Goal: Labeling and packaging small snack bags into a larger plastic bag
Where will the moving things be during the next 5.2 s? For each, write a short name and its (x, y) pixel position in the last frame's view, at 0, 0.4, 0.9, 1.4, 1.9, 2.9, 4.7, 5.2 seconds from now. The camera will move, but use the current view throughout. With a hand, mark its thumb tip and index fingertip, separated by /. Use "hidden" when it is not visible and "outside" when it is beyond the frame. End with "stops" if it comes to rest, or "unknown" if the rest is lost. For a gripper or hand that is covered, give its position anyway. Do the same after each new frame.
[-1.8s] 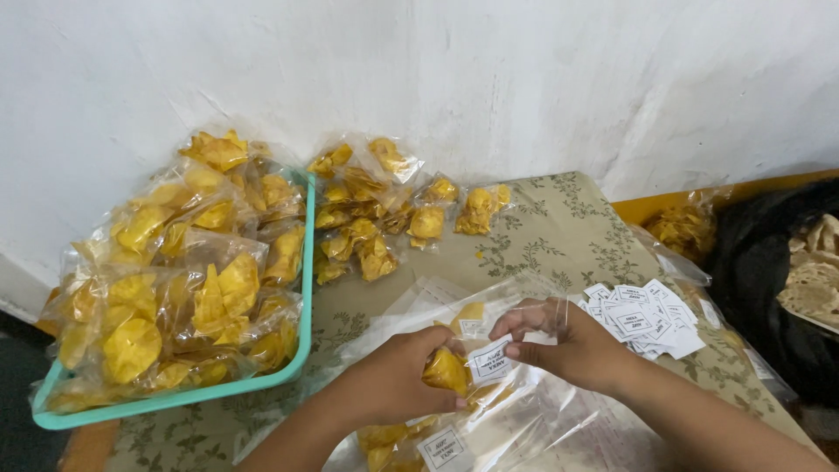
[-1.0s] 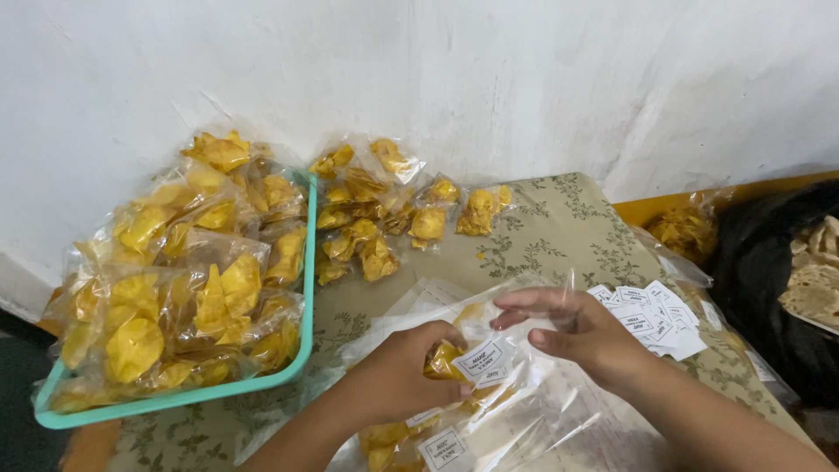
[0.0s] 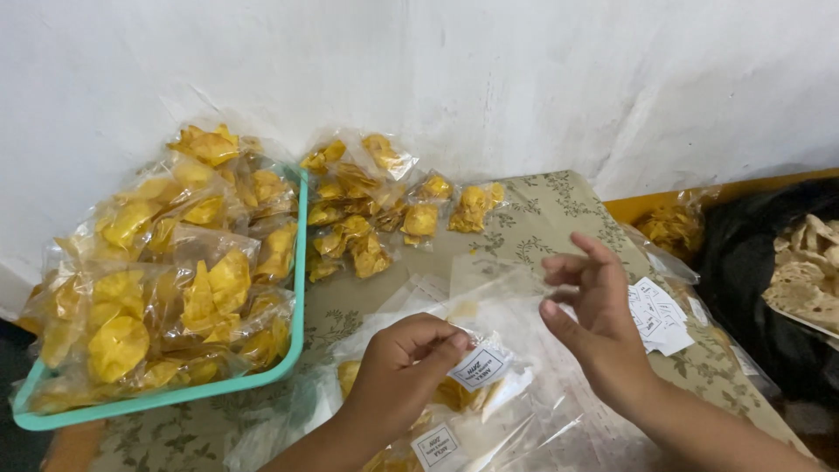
small bag of yellow chips: (469, 380) (489, 400) (583, 296) (523, 389) (525, 403) (526, 415) (486, 416) (486, 416)
white printed paper label: (478, 366) (510, 374) (606, 266) (538, 350) (543, 362) (545, 384) (519, 399) (519, 399)
large clear bag of labeled snack packets: (435, 380) (435, 380) (439, 376) (446, 383) (447, 386) (450, 388) (443, 385) (425, 417)
left hand: (467, 343)/(480, 344) (475, 359)/(486, 336) (455, 340)/(460, 340) (464, 384)/(464, 351) (468, 416)/(458, 348) (474, 415)/(457, 343) outside/(595, 437) unknown
right hand: (540, 316)/(558, 248) (516, 348)/(508, 350) (613, 253)/(612, 267) (553, 336)/(529, 336) (551, 362)/(517, 357) (540, 386)/(509, 389) (541, 363)/(518, 363) (624, 390)/(650, 414)

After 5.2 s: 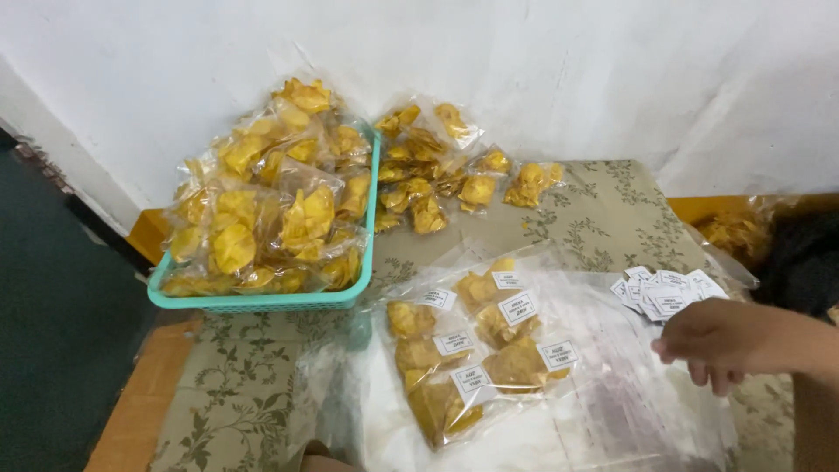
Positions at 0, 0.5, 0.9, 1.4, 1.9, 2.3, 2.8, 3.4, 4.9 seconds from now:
small bag of yellow chips: (524, 363) (524, 363) (524, 363) (543, 294) (453, 298) (439, 295) (439, 295) (443, 293) hidden
white printed paper label: (557, 355) (557, 355) (557, 355) (561, 274) hidden hidden hidden hidden hidden
large clear bag of labeled snack packets: (475, 344) (475, 344) (474, 338) (514, 277) (517, 332) (490, 362) (485, 353) (496, 347) (773, 212)
right hand: (656, 348)/(679, 371) (587, 352)/(604, 392) (577, 336)/(581, 355) (620, 259)/(623, 273) (616, 334)/(610, 329) (580, 450)/(560, 446) (572, 381)/(603, 341) (507, 366)/(471, 332) (704, 223)/(687, 235)

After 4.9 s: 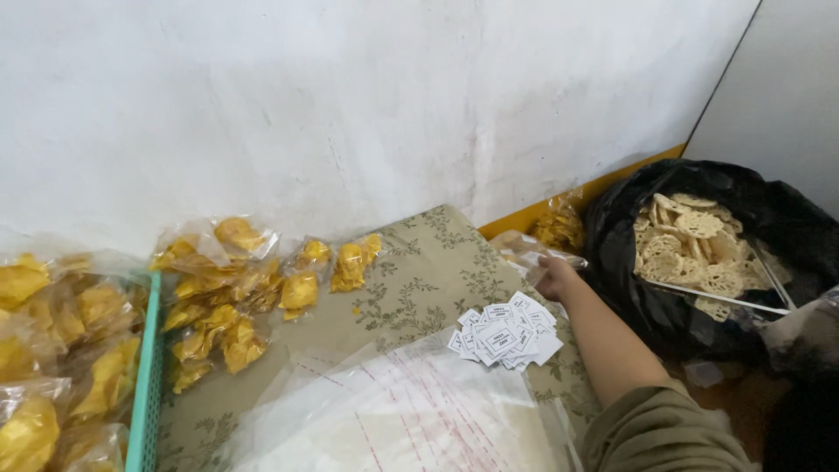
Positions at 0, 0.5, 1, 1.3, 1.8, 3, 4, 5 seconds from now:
large clear bag of labeled snack packets: (531, 258) (507, 297) stops
large clear plastic bag: hidden hidden (352, 471) (352, 471) (352, 471) outside outside outside
right hand: (532, 249)/(526, 262) (534, 244)/(556, 233) (570, 206)/(567, 201) outside/(411, 424) (380, 401)/(375, 373) (392, 367)/(390, 365) (380, 422)/(381, 430) (423, 380)/(400, 380)

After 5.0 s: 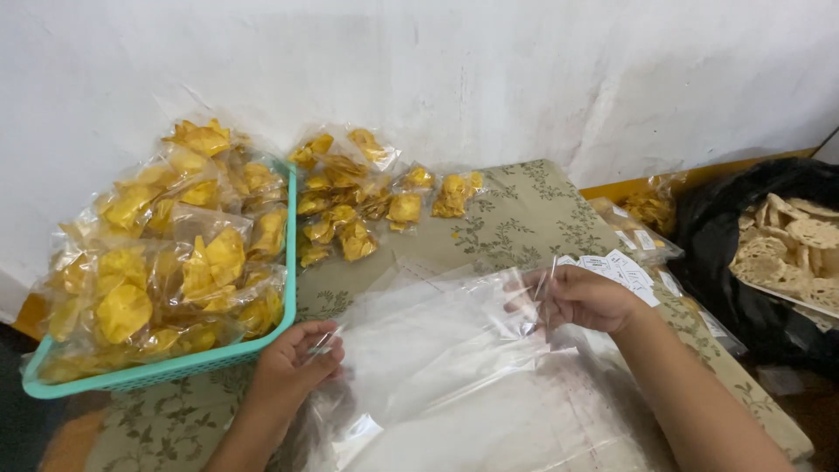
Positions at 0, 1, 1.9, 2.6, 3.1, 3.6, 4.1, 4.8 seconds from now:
large clear plastic bag: (439, 361) (430, 358) (408, 354) stops
white printed paper label: hidden hidden (585, 267) (546, 244) hidden hidden hidden (507, 334)
small bag of yellow chips: (451, 197) (451, 197) (451, 197) (451, 197) (444, 194) (429, 316) (425, 399) (422, 402)
left hand: (340, 347)/(337, 328) (336, 347)/(312, 320) (372, 387)/(363, 368) (374, 388)/(368, 364) (372, 393)/(363, 362) (423, 388)/(405, 344) (421, 388)/(440, 384) (429, 428)/(421, 385)
right hand: (546, 286)/(516, 288) (516, 350)/(477, 299) (573, 276)/(597, 261) (538, 234)/(535, 228) (457, 213)/(463, 220) (460, 336)/(471, 337) (492, 362)/(445, 368) (498, 326)/(493, 309)

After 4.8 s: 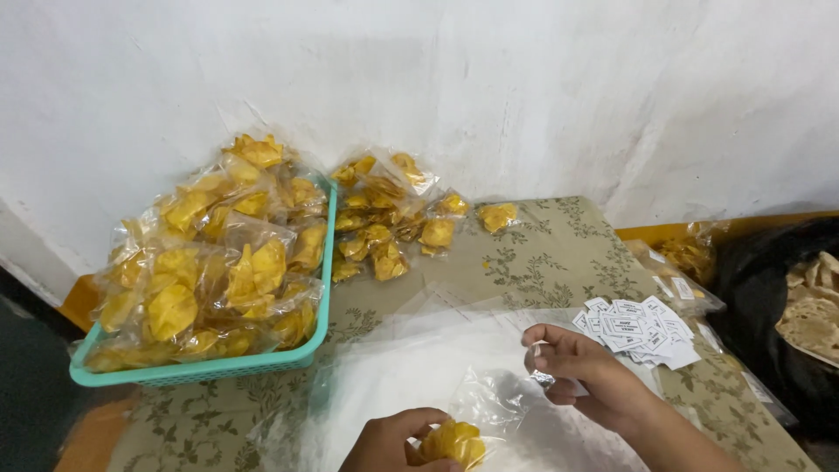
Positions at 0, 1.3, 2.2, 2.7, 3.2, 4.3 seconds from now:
white printed paper label: (543, 374) hidden (544, 340) (516, 385) (488, 399) (447, 409)
small bag of yellow chips: (458, 438) (419, 389) (418, 396) (427, 400) (434, 403) (434, 410)
left hand: (458, 465)/(449, 417) (405, 386)/(406, 370) (407, 390)/(405, 377) (418, 401)/(416, 380) (432, 413)/(431, 386) (429, 411)/(433, 390)
right hand: (534, 365)/(529, 345) (554, 330)/(550, 334) (553, 325)/(542, 325) (531, 374)/(519, 371) (509, 394)/(507, 386) (544, 351)/(538, 362)

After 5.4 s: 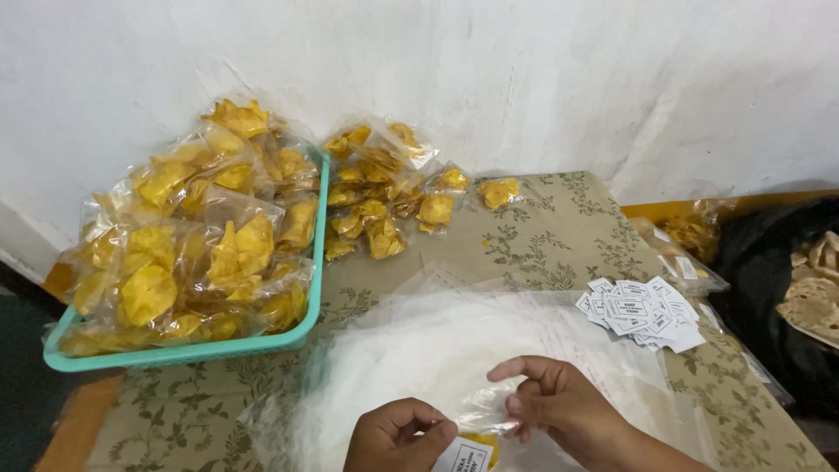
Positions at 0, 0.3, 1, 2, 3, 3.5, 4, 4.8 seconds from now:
large clear plastic bag: (439, 374) (439, 374) (439, 374) (429, 380) (407, 388) (408, 385) (407, 390) (417, 391)
white printed paper label: (463, 458) (451, 449) (484, 450) (604, 276) (532, 409) (532, 359) (495, 419) (480, 389)
small bag of yellow chips: (469, 446) (458, 441) (472, 442) (584, 280) (510, 427) (509, 371) (473, 406) (452, 394)
left hand: (453, 424)/(448, 428) (441, 411)/(443, 406) outside/(465, 399) (398, 375)/(401, 365) (479, 449)/(456, 397) (427, 406)/(434, 397) (433, 412)/(440, 403) unknown
right hand: (506, 404)/(491, 380) (536, 384)/(563, 330) (502, 453)/(479, 383) (612, 279)/(611, 276) (529, 393)/(503, 392) (531, 346)/(522, 345) (504, 402)/(489, 385) (494, 395)/(465, 390)

